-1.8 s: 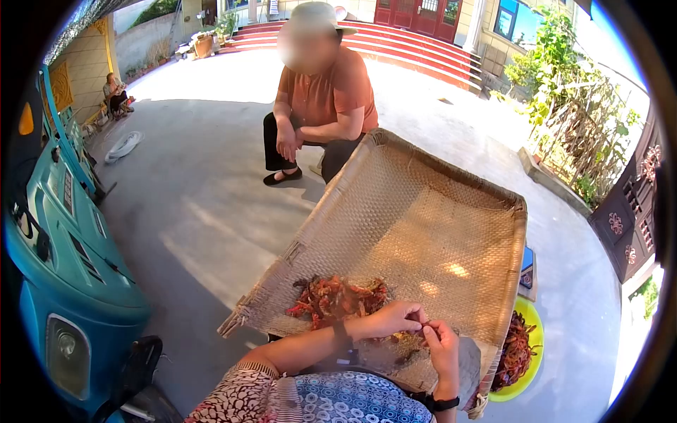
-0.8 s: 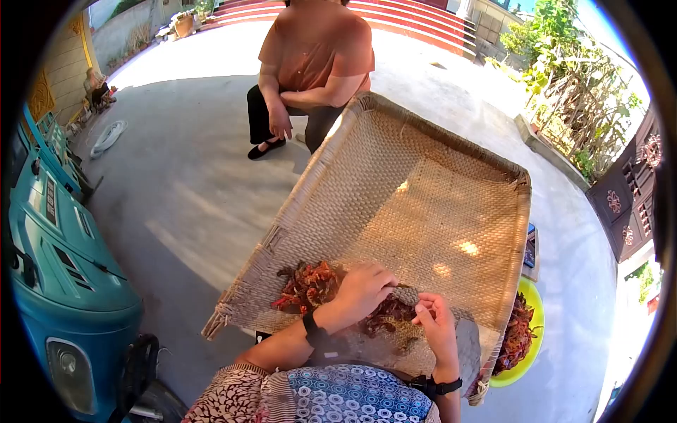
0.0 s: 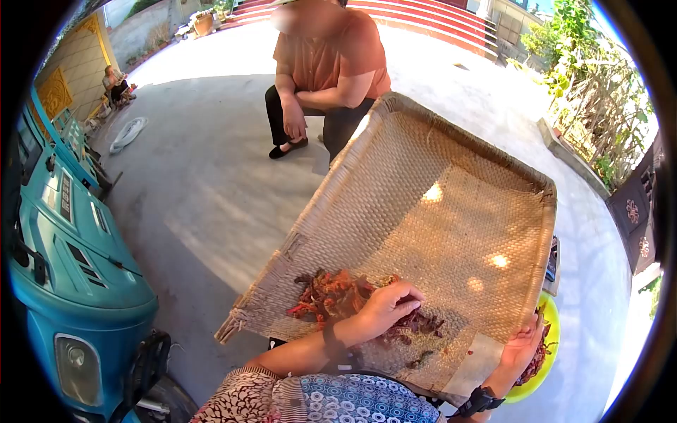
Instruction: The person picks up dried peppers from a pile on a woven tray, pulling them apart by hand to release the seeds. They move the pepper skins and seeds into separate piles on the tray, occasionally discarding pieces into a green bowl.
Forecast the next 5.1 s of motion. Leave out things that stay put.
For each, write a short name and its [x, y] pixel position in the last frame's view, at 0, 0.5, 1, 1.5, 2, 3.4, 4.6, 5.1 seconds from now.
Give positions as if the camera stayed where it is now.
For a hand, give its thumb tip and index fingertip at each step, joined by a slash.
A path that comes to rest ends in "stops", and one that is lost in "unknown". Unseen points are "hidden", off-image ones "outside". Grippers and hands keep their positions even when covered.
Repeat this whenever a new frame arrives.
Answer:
dried red pepper: [407, 301] [419, 313] [512, 310] hidden hidden hidden hidden hidden
left hand: [418, 305]/[420, 298] [419, 307]/[419, 304] [413, 307]/[418, 294] [400, 304]/[402, 298] [390, 282]/[399, 273] [395, 299]/[395, 293] [408, 311]/[407, 304] [412, 299]/[417, 286]
right hand: [543, 323]/[540, 312] [417, 323]/[413, 321] [510, 317]/[500, 314] [444, 319]/[445, 311] [459, 311]/[453, 310] [540, 331]/[536, 321] [479, 324]/[480, 318] [435, 321]/[440, 317]

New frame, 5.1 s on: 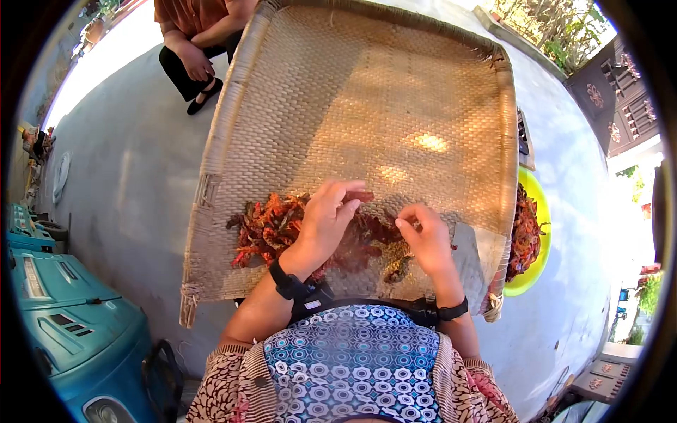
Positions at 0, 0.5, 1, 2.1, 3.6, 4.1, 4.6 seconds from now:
orange-red dried pepper: [360, 196] [375, 209] [436, 204] hidden hidden hidden hidden
dark red dried pepper: hidden hidden hidden hidden hidden [366, 208] [380, 223]
left hand: [360, 202]/[361, 186] [371, 213]/[371, 201] [358, 213]/[366, 196] [367, 214]/[367, 204] [363, 213]/[363, 203] [365, 212]/[360, 199] [373, 225]/[371, 214]
right hand: [400, 223]/[405, 216] [506, 208]/[496, 197] [451, 210]/[448, 205] [427, 225]/[432, 218] [384, 245]/[384, 228] [524, 222]/[519, 212] [389, 229]/[387, 228]

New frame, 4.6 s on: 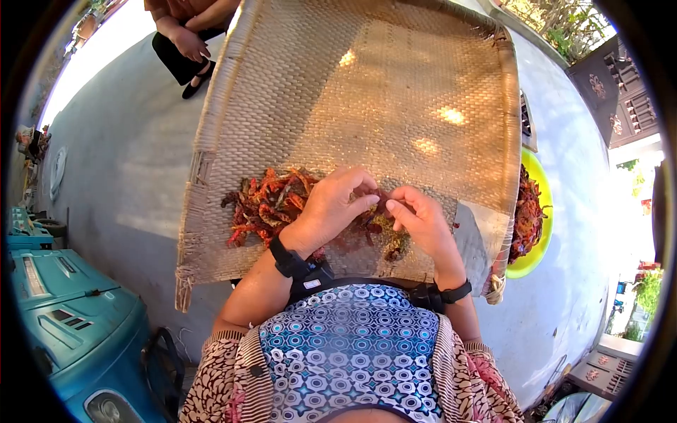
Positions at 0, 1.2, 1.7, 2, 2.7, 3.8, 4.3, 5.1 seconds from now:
dark greenish dried pepper: [394, 247] [394, 247] [394, 247] [394, 247] [426, 221] hidden hidden hidden
dark red dried pepper: hidden hidden hidden hidden hidden hidden [381, 203] [412, 204]
left hand: [373, 200]/[371, 189] [370, 192]/[369, 179] [363, 188]/[368, 174] [364, 188]/[371, 174] [358, 183]/[363, 169] [348, 204]/[352, 195] [370, 209]/[371, 198] [378, 204]/[375, 198]
right hand: [389, 204]/[388, 203] [406, 223]/[407, 217] [495, 199]/[498, 192] [465, 224]/[467, 214] [433, 225]/[434, 219] [530, 195]/[523, 184] [391, 204]/[391, 198] [427, 204]/[421, 197]

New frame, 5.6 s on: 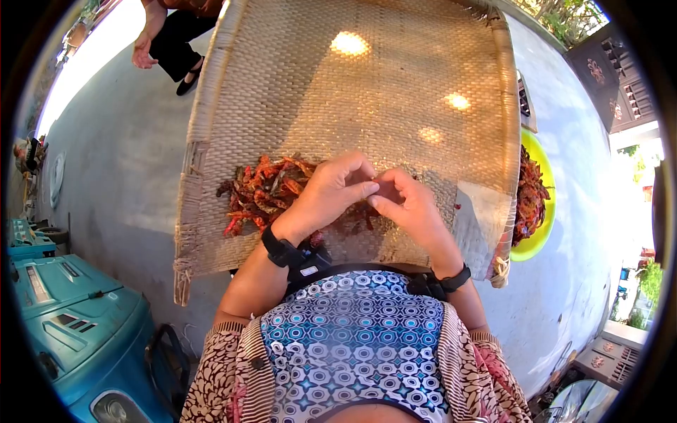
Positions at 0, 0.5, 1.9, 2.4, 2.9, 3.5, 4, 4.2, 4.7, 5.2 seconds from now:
dark red dried pepper: [383, 188] [482, 158] hidden hidden hidden hidden hidden hidden hidden hidden
dark brown dried pepper: hidden hidden hidden [336, 171] [371, 187] hidden hidden hidden hidden hidden
long orange-red dried pepper: hidden hidden hidden hidden hidden [366, 178] [394, 180] [417, 168] hidden hidden
slender dark dried pepper: hidden hidden hidden hidden hidden hidden hidden hidden [360, 206] [465, 153]
left hand: [374, 185]/[372, 181] [327, 172]/[330, 153] [310, 181]/[312, 165] [330, 179]/[331, 166] [355, 194]/[358, 180] [354, 186]/[354, 180] [367, 202]/[366, 185] [368, 200]/[367, 186] [364, 184]/[358, 177] [336, 201]/[341, 187]
right hand: [375, 196]/[377, 187] [485, 158]/[481, 157] [477, 165]/[460, 164] [447, 174]/[436, 164] [381, 190]/[378, 179] [516, 168]/[501, 157] [422, 180]/[418, 179] [457, 173]/[451, 170] [494, 174]/[480, 166] [468, 176]/[459, 176]

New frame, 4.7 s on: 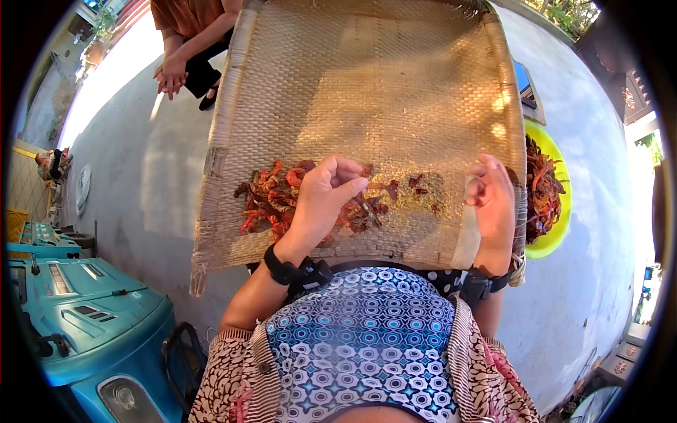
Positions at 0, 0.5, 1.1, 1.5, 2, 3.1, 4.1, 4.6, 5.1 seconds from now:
slender dark dried pepper: [362, 201] [463, 145] hidden hidden hidden hidden hidden hidden hidden
dried red pepper: hidden hidden [375, 202] [478, 151] hidden hidden hidden hidden hidden
orange dried pepper: hidden hidden hidden hidden hidden [330, 180] [374, 193] [485, 142] hidden
left hand: [364, 180]/[359, 173] [340, 198]/[344, 185] [357, 209]/[355, 198] [360, 204]/[360, 178] [363, 203]/[363, 194] [319, 191]/[316, 176] [361, 201]/[362, 198] [298, 177]/[301, 162] [297, 173]/[300, 165]
right hand: [494, 164]/[481, 158] [467, 168]/[459, 169] [389, 207]/[387, 197] [498, 167]/[491, 160] [435, 183]/[432, 170] [541, 167]/[530, 154] [387, 190]/[382, 189] [502, 158]/[497, 150] [431, 166]/[427, 158]

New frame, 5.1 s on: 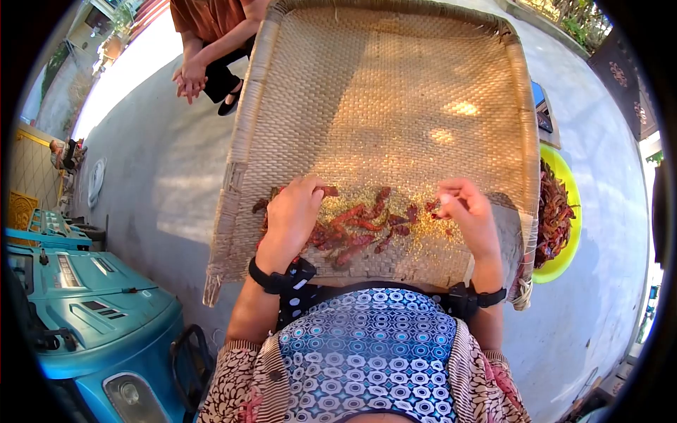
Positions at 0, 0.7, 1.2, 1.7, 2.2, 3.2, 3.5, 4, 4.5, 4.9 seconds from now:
dark red dried pepper: [328, 191] [399, 185] hidden hidden hidden hidden hidden hidden hidden hidden
orange-brown dried pepper: hidden hidden [366, 203] [552, 172] hidden hidden hidden hidden hidden hidden
reddish-brown dried pepper: hidden hidden hidden hidden [377, 211] [388, 225] [436, 185] hidden hidden hidden
left hand: [316, 194]/[319, 186] [350, 198]/[351, 192] [356, 201]/[357, 193] [360, 217]/[358, 202] [370, 222]/[366, 214] [378, 230]/[384, 212] [356, 217]/[360, 198] [354, 221]/[355, 215] [352, 219]/[352, 213] [350, 215]/[350, 214]
right hand: [447, 195]/[443, 186] [400, 192]/[401, 176] [379, 213]/[379, 202] [554, 180]/[547, 166] [383, 215]/[382, 206] [394, 220]/[391, 216] [456, 188]/[450, 187] [464, 189]/[453, 181] [428, 200]/[425, 201] [497, 184]/[488, 173]

